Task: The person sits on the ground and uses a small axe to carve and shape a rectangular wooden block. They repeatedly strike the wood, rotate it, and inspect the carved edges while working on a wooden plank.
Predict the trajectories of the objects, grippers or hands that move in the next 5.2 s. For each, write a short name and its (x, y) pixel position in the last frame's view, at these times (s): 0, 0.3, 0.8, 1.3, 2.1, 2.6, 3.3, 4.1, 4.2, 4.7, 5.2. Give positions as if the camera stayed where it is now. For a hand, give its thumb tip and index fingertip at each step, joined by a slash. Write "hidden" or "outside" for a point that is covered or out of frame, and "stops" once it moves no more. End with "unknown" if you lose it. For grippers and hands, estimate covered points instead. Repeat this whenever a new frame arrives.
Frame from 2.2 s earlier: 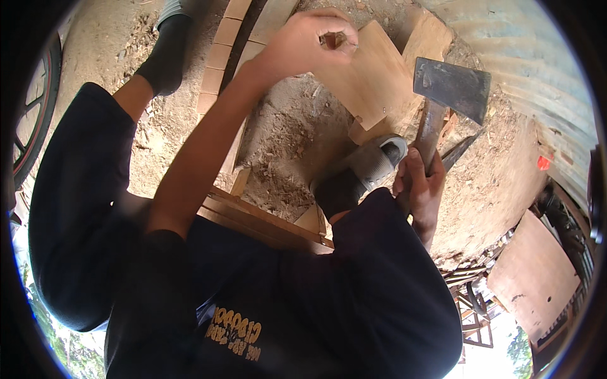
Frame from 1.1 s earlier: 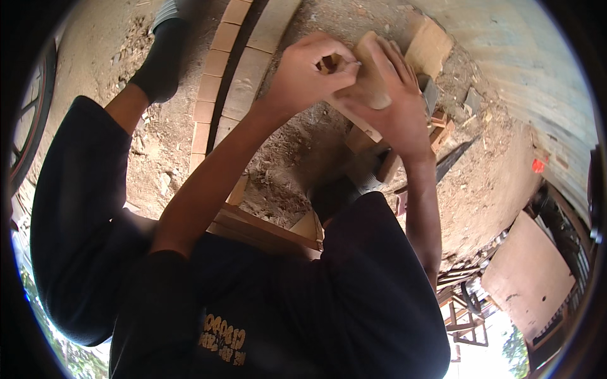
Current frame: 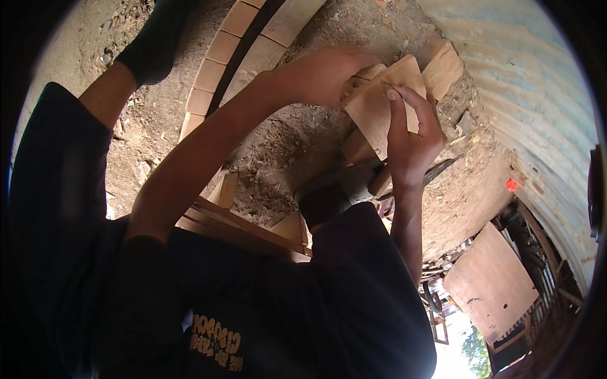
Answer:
rectangular wooden block with saw cuts: (360, 81) (359, 81) (359, 84) (348, 90) (347, 88) (347, 89) (357, 85) (359, 93) (357, 94) (360, 85) (363, 83)
small metal nail: (387, 85) (391, 89) (414, 71) (415, 72) (383, 93) (382, 92) (378, 92) (384, 104) (385, 101) (388, 92) (380, 93)
left hand: (341, 92)/(382, 57) (339, 91)/(377, 64) (343, 101)/(373, 69) (405, 80)/(390, 80) (413, 77)/(399, 84) (410, 70)/(403, 73) (346, 105)/(382, 68) (346, 142)/(377, 77) (349, 144)/(381, 76) (345, 123)/(401, 51) (350, 112)/(398, 58)
right hand: (393, 93)/(395, 90) (403, 97)/(403, 92) (426, 80)/(424, 74) (423, 74)/(424, 72) (390, 95)/(394, 92) (388, 97)/(390, 95) (386, 95)/(388, 93) (391, 104)/(394, 100) (394, 104)/(396, 99) (393, 94)/(396, 93) (387, 94)/(389, 92)

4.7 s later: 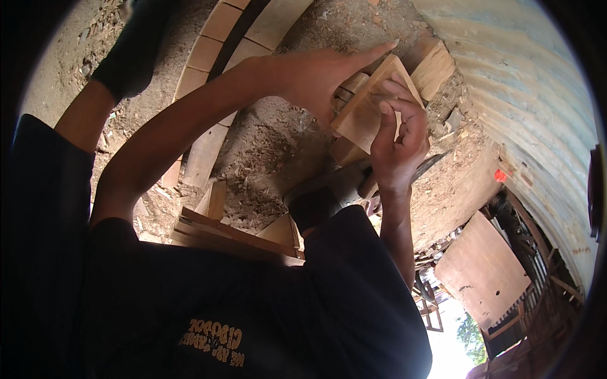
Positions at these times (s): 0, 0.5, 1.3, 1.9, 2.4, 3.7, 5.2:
square wooden board with attached leg: (377, 104) (374, 108) (376, 106) (377, 106) (373, 106) (379, 110) (383, 118)
left hand: (334, 130)/(393, 53) (338, 118)/(389, 61) (338, 111)/(396, 60) (328, 105)/(392, 49) (335, 111)/(395, 53) (336, 119)/(397, 63) (386, 70)/(393, 77)
right hand: (384, 101)/(387, 101) (378, 101)/(380, 99) (370, 104)/(376, 99) (373, 106)/(383, 100) (371, 104)/(376, 101) (370, 108)/(377, 105) (359, 105)/(370, 100)

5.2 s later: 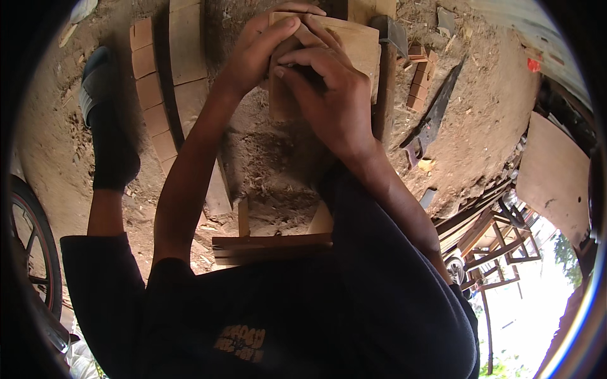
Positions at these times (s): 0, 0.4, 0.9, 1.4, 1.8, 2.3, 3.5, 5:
small axe with wooden handle: (388, 71) (388, 71) (386, 76) (410, 103) (355, 102) (370, 100) (425, 91) (342, 125)
square wooden board with attached leg: (324, 66) (320, 68) (322, 63) (320, 64) (308, 53) (314, 52) (334, 60) (335, 51)
left hand: (290, 20)/(313, 18) (280, 20)/(307, 13) (292, 22)/(319, 15) (302, 24)/(327, 18) (302, 24)/(327, 17) (306, 23)/(329, 14) (312, 24)/(332, 14) (316, 28)/(329, 15)
right hand: (284, 73)/(288, 61) (325, 72)/(339, 39) (386, 49)/(375, 55) (378, 106)/(371, 115) (334, 124)/(342, 115) (332, 127)/(348, 107) (397, 107)/(399, 111) (312, 137)/(317, 143)

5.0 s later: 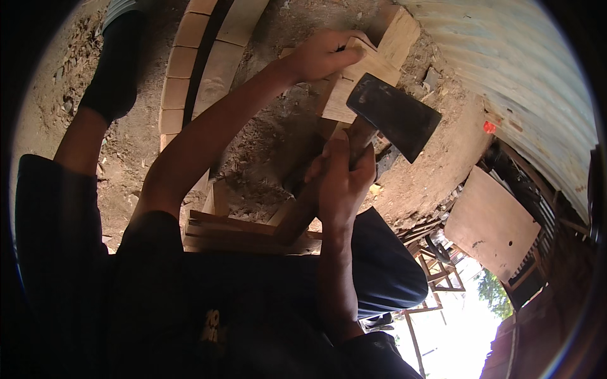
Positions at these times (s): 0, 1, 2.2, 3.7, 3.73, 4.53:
small axe with wooden handle: (365, 133) (381, 152) hidden hidden hidden (391, 164)
square wooden board with attached leg: (362, 78) (359, 86) (353, 87) (360, 89) stops
left hand: (361, 55)/(368, 50) (322, 103)/(345, 47) (322, 98)/(347, 55) (360, 77)/(352, 74) (361, 76)/(354, 74) (358, 73)/(348, 71)
right hand: (338, 134)/(336, 141) (375, 147)/(393, 151) (338, 120)/(368, 48) (367, 135)/(409, 96) (372, 139)/(408, 109) (375, 137)/(380, 150)

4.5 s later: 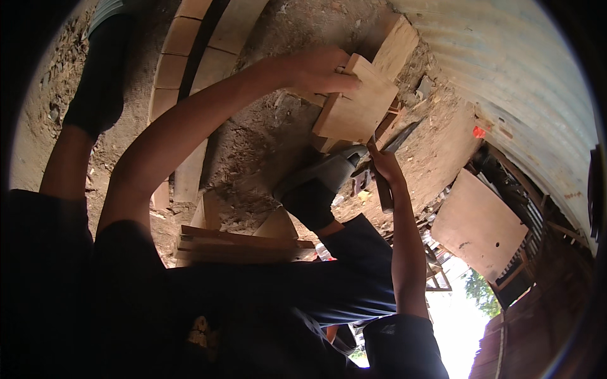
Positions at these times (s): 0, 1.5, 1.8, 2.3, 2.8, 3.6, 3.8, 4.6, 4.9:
small axe with wooden handle: (381, 172) (363, 154) (356, 153) (360, 156) (359, 155) (359, 141) (373, 152) (377, 153) (384, 156)
square wooden board with attached leg: (357, 99) (350, 95) (353, 91) (351, 96) (352, 93) (355, 83) (355, 97) stops
left hand: (356, 86)/(345, 82) (351, 78)/(345, 79) (351, 79)/(347, 78) (352, 77)/(346, 77) (363, 66)/(352, 73) (361, 45)/(354, 72) (362, 47)/(350, 68) (351, 59)/(350, 59) (347, 61)/(345, 60)
right hand: (366, 146)/(371, 158) (342, 140)/(340, 145) (334, 140)/(334, 146) (335, 142)/(335, 145) (343, 145)/(341, 153) (339, 133)/(340, 137) (344, 134)/(344, 138) (342, 136)/(342, 142) (358, 143)/(355, 152)

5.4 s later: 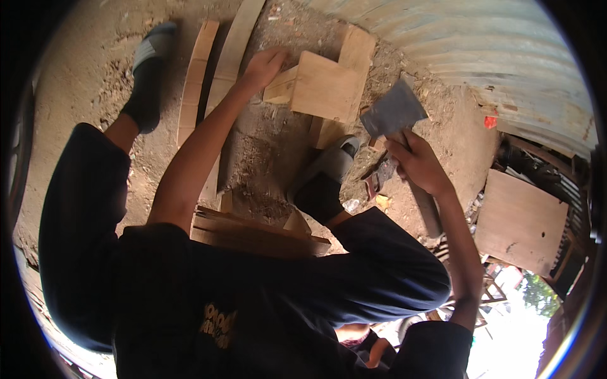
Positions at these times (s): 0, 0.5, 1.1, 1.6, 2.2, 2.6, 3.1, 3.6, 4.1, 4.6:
square wooden board with attached leg: (324, 87) (303, 79) (313, 62) (318, 49) (307, 26) (320, 38) (315, 71) (315, 72) (315, 74) (310, 78)
rectangular wooden block with saw cuts: (281, 87) (261, 76) (273, 70) (262, 63) (255, 73) (266, 70) (279, 72) (279, 77) (279, 79) (274, 76)
left hand: (282, 55)/(287, 50) (275, 95)/(273, 57) (283, 89)/(274, 55) (277, 85)/(265, 51) (264, 93)/(253, 64) (270, 88)/(262, 56) (288, 92)/(276, 61) (286, 97)/(275, 65) (285, 98)/(275, 65) (278, 86)/(284, 53)
right hand: (386, 143)/(390, 149) (340, 192)/(340, 191) (318, 114)/(331, 88) (317, 78)/(344, 71) (308, 38)/(312, 36) (341, 59)/(338, 36) (328, 100)/(324, 74) (326, 99)/(324, 75) (327, 101)/(324, 76) (320, 109)/(317, 80)

